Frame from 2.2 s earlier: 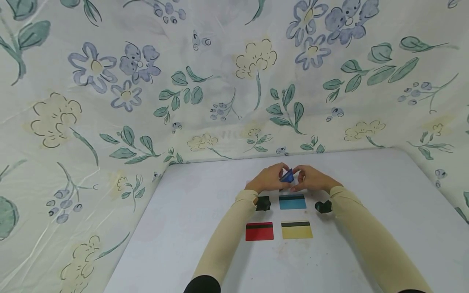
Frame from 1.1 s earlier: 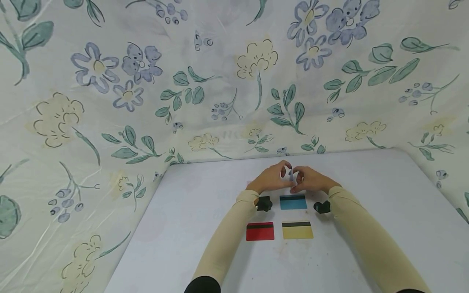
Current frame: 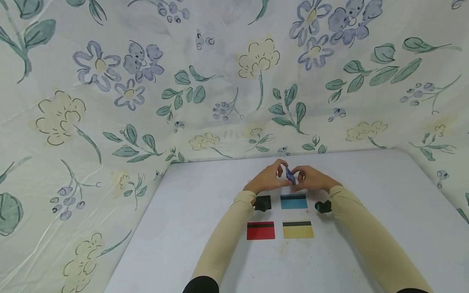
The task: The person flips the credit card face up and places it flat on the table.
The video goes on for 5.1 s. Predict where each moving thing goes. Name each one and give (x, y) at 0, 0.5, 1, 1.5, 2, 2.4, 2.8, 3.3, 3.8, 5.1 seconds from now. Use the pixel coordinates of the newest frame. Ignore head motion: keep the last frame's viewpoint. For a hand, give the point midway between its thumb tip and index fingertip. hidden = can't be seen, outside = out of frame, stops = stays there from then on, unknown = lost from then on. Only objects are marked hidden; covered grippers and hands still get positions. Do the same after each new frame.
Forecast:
dark blue VIP card: (291, 176) (291, 176) (290, 177) (290, 178) (290, 186) (290, 186) (289, 186) (289, 185) (289, 185) (284, 182)
left hand: (277, 174) (274, 174) (271, 175) (270, 177) (270, 180) (270, 183) (268, 184) (267, 184) (264, 182) (240, 193)
right hand: (278, 181) (279, 180) (279, 180) (279, 180) (280, 181) (281, 184) (281, 184) (281, 184) (281, 181) (261, 189)

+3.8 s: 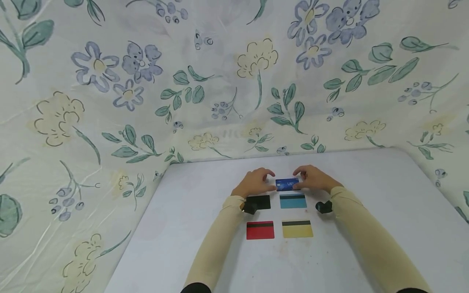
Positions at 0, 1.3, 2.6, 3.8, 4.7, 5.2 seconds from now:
left hand: (263, 181) (239, 193) (237, 202) stops
right hand: (280, 180) (260, 189) (256, 201) stops

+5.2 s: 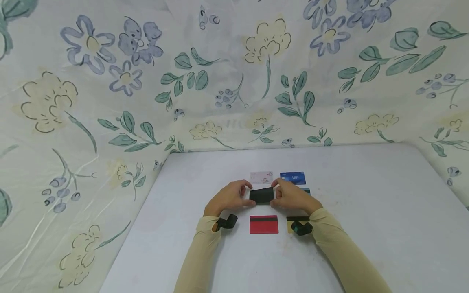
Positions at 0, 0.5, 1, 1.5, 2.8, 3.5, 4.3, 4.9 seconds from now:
left hand: (242, 196) (249, 194) (255, 195) (255, 195) (254, 196) (253, 193) stops

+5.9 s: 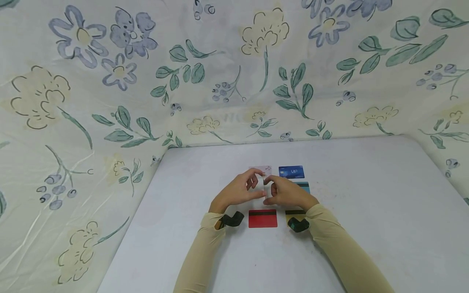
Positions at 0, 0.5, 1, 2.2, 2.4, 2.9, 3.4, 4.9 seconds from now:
left hand: (253, 183) (250, 183) (246, 180) (240, 184) (240, 185) (240, 186) (239, 188) (239, 191)

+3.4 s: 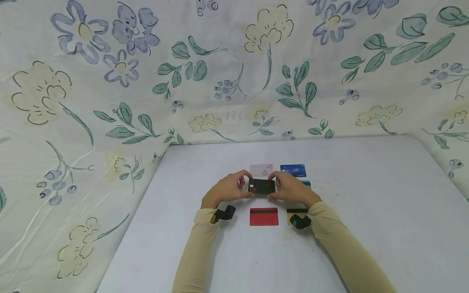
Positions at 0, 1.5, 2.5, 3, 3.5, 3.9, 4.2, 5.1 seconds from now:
left hand: (240, 186) (240, 189) (240, 190) (242, 187) (247, 182) (259, 181) (265, 182) (272, 187)
right hand: (256, 188) (256, 189) (255, 189) (257, 186) (266, 179) (281, 179) (286, 180) (294, 186)

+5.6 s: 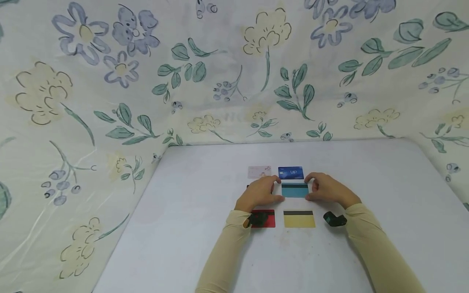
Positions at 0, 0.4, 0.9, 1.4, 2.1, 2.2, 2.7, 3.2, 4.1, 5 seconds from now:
light blue credit card: (295, 190) (295, 191) (297, 191) (296, 192) (299, 192) (299, 192) (298, 193) (299, 194) (303, 192) (306, 190)
left hand: (270, 190) (271, 191) (272, 191) (271, 192) (271, 192) (271, 192) (271, 192) (271, 192) (279, 190) (286, 189)

